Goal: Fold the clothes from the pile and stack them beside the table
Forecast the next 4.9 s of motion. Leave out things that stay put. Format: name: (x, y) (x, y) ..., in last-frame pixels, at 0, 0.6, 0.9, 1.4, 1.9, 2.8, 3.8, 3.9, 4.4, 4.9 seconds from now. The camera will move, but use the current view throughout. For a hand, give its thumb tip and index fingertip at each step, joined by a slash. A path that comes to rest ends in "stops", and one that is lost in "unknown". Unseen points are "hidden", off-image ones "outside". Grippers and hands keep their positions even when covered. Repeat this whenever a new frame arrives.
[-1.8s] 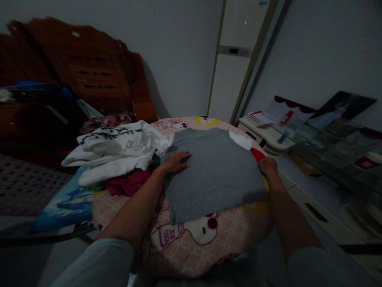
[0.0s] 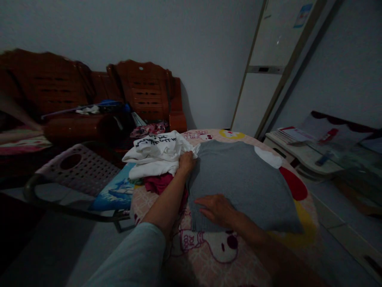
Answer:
gray knit top with white sleeves: (240, 183) (239, 182) (242, 181) (252, 183) (254, 182) (252, 182) (245, 183) stops
left hand: (194, 159)/(193, 155) (191, 156)/(190, 152) (193, 148)/(190, 148) (223, 156)/(222, 154) (233, 158)/(234, 156) (226, 172)/(227, 163) (226, 173)/(226, 163) (226, 173)/(226, 163) (226, 173)/(226, 163) (229, 172)/(228, 162)
right hand: (201, 211)/(195, 205) (189, 223)/(195, 220) (207, 213)/(202, 212) (225, 220)/(212, 211) (226, 220)/(214, 212) (225, 187)/(229, 193) (229, 156)/(229, 154) (234, 154)/(233, 154) (228, 151)/(231, 150) (232, 150)/(234, 149)

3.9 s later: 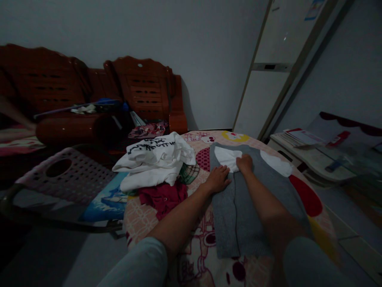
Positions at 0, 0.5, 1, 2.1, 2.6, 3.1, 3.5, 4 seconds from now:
right hand: (238, 159)/(238, 159) (232, 156)/(235, 154) (237, 155)/(238, 154) (236, 182)/(237, 184) (237, 181)/(235, 179) (292, 183)/(292, 184) (288, 182)/(286, 184) (260, 178)/(256, 178)

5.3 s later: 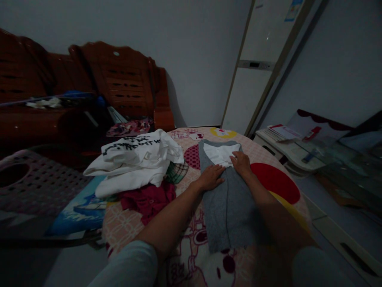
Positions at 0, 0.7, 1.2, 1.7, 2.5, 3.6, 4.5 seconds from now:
left hand: (224, 180)/(226, 168) (224, 180)/(226, 169) (224, 180)/(225, 169) (230, 184)/(234, 182) (236, 196)/(244, 194) (223, 167)/(227, 162) (221, 162)/(223, 162)
right hand: (229, 156)/(229, 152) (234, 145)/(231, 147) (240, 166)/(237, 167) (245, 193)/(242, 190) (261, 204)/(263, 205) (235, 171)/(232, 166) (222, 174)/(224, 162)

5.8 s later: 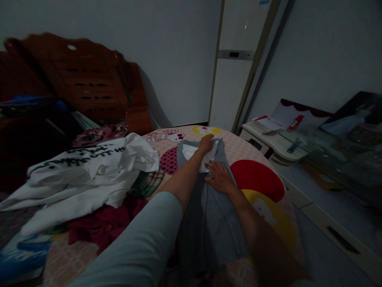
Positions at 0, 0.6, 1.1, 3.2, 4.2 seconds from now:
left hand: (212, 142)/(213, 140) (223, 138)/(219, 142) (219, 140)/(219, 135) (179, 140)/(178, 138) (185, 147)/(186, 145)

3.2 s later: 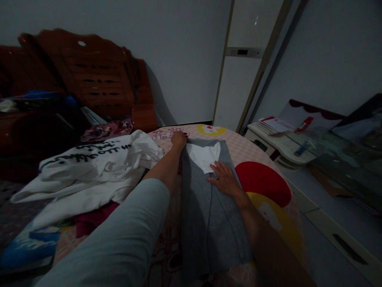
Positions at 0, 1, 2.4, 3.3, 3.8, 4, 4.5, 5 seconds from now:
gray knit top with white sleeves: (211, 195) (212, 196) (215, 196) (209, 187) (208, 172) (208, 171) stops
left hand: (184, 139)/(183, 137) (189, 146)/(191, 144) (203, 271)/(195, 253) (193, 215)/(194, 216) (190, 175)/(192, 173) (192, 178)/(192, 173) (189, 159)/(192, 155) (208, 172)/(211, 163)

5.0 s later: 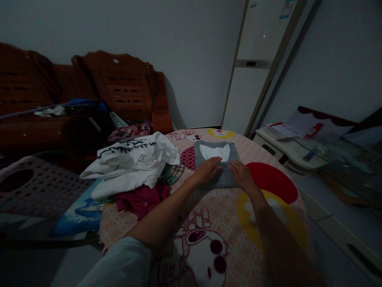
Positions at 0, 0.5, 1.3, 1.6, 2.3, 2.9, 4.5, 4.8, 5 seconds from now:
gray knit top with white sleeves: (219, 165) (220, 165) (219, 166) (219, 166) (219, 165) (219, 165) (218, 182) (218, 181) (218, 178)
right hand: (231, 168)/(226, 164) (241, 167)/(239, 166) (239, 170)/(241, 172) (238, 171)/(240, 172) (240, 164)/(243, 159) (232, 172)/(229, 169) (236, 156)/(238, 155) unknown

